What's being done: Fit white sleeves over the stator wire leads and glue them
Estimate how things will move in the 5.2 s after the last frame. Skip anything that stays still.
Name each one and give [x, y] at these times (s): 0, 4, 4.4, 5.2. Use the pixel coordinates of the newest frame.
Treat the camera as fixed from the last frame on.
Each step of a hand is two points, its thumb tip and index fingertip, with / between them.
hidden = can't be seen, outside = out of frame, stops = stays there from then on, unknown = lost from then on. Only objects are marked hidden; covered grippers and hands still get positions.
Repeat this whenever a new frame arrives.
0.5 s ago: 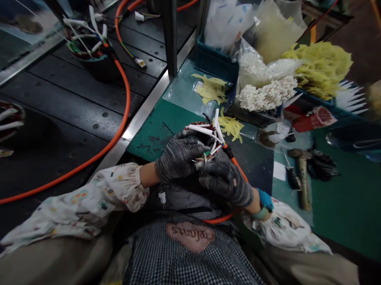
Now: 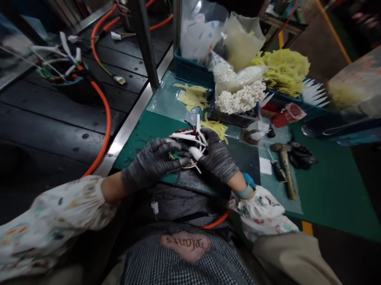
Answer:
wound stator with orange cable: [189, 147] [183, 151] stops
left hand: [180, 163]/[190, 160] [184, 171]/[187, 163] stops

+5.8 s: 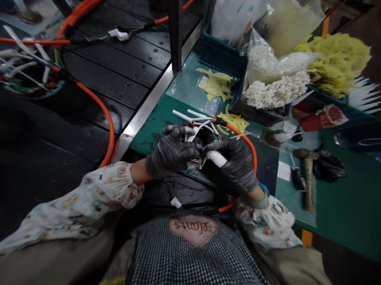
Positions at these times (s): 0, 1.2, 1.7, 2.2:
wound stator with orange cable: [200, 142] hidden [199, 140] [206, 165]
small white glue bottle: [284, 137] [281, 138] [256, 156] [214, 187]
right hand: [208, 151]/[206, 150] [274, 137]/[285, 135] [220, 176]/[222, 167] [206, 190]/[207, 177]

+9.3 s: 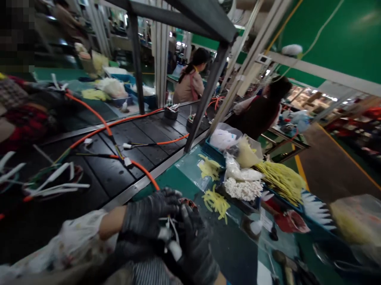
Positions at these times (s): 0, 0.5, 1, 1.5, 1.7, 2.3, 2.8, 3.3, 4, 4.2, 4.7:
wound stator with orange cable: [182, 215] [185, 221] [197, 219] [196, 219] [181, 213] [180, 212] [181, 207] [181, 207] [189, 212] [191, 216] [190, 205]
right hand: [174, 241]/[185, 210] [183, 238]/[173, 225] [194, 271]/[194, 253] [191, 233]/[193, 226] [183, 222]/[184, 217] [184, 235]/[197, 222] [205, 232]/[207, 220] [196, 248]/[198, 237] [202, 251]/[197, 233] [204, 240]/[206, 234] [214, 215]/[214, 205]

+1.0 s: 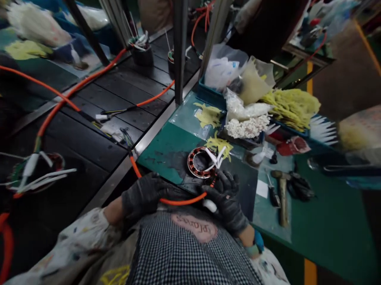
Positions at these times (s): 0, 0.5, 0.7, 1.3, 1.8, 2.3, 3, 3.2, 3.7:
wound stator with orange cable: [202, 163] [201, 163] [186, 162] [185, 161] [185, 157] [185, 157] [192, 159] [194, 162] [192, 154]
left hand: [165, 199]/[166, 193] [188, 165]/[195, 165] [183, 169]/[187, 168] [186, 174]/[187, 166] [201, 157]/[204, 153] [202, 152]/[205, 147] [203, 164]/[209, 163] [202, 170]/[210, 156] [189, 171]/[204, 160]
right hand: [205, 196]/[203, 186] [199, 174]/[199, 169] [190, 168]/[190, 164] [193, 176]/[202, 165] [210, 171]/[211, 162] [204, 182]/[205, 175] [208, 184]/[201, 173] [209, 177]/[210, 173] [216, 156]/[216, 149]

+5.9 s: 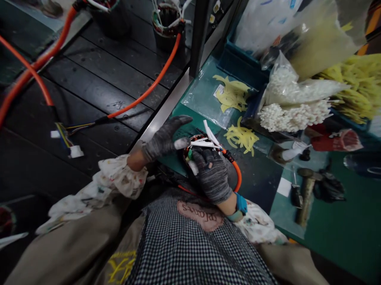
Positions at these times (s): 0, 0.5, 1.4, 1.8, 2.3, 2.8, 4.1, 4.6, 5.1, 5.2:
wound stator with orange cable: [201, 154] [202, 169] [203, 169] [208, 168] [206, 168] [218, 167] [206, 147] stops
left hand: [188, 143]/[192, 124] [195, 186]/[214, 153] [197, 178]/[208, 152] [196, 180]/[219, 160] [209, 185]/[208, 161] [214, 178]/[228, 159] [189, 170]/[204, 165] [196, 167]/[207, 163] [206, 168]/[203, 163] [207, 169]/[204, 162]
right hand: [191, 160]/[187, 152] [193, 183]/[184, 176] [205, 188]/[198, 184] [204, 177]/[215, 154] [205, 181]/[208, 168] [219, 175]/[221, 162] [284, 129]/[284, 131] [304, 174]/[309, 172] [230, 200]/[221, 190] [221, 201]/[210, 195]

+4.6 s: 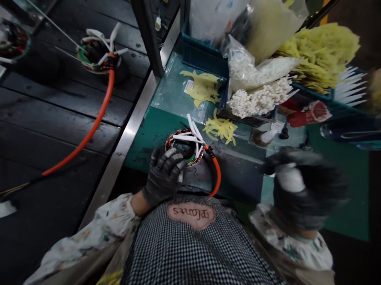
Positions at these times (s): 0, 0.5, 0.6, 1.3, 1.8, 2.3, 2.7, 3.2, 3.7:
thin white strip: hidden [201, 177] [196, 174] [193, 168] hidden hidden hidden hidden hidden
left hand: [179, 168]/[187, 162] [190, 167]/[186, 162] [191, 167]/[186, 161] [191, 165]/[195, 155] [192, 166]/[192, 160] [193, 166]/[193, 161] [191, 166]/[191, 161] [190, 162]/[195, 158] [180, 158]/[188, 159]
right hand: [270, 154]/[274, 152] [215, 194]/[204, 187] [206, 197]/[195, 194] [191, 158]/[186, 156] [192, 165]/[187, 163] [195, 157]/[192, 155] [193, 166]/[189, 165] [192, 180]/[186, 182] [197, 142]/[196, 129]

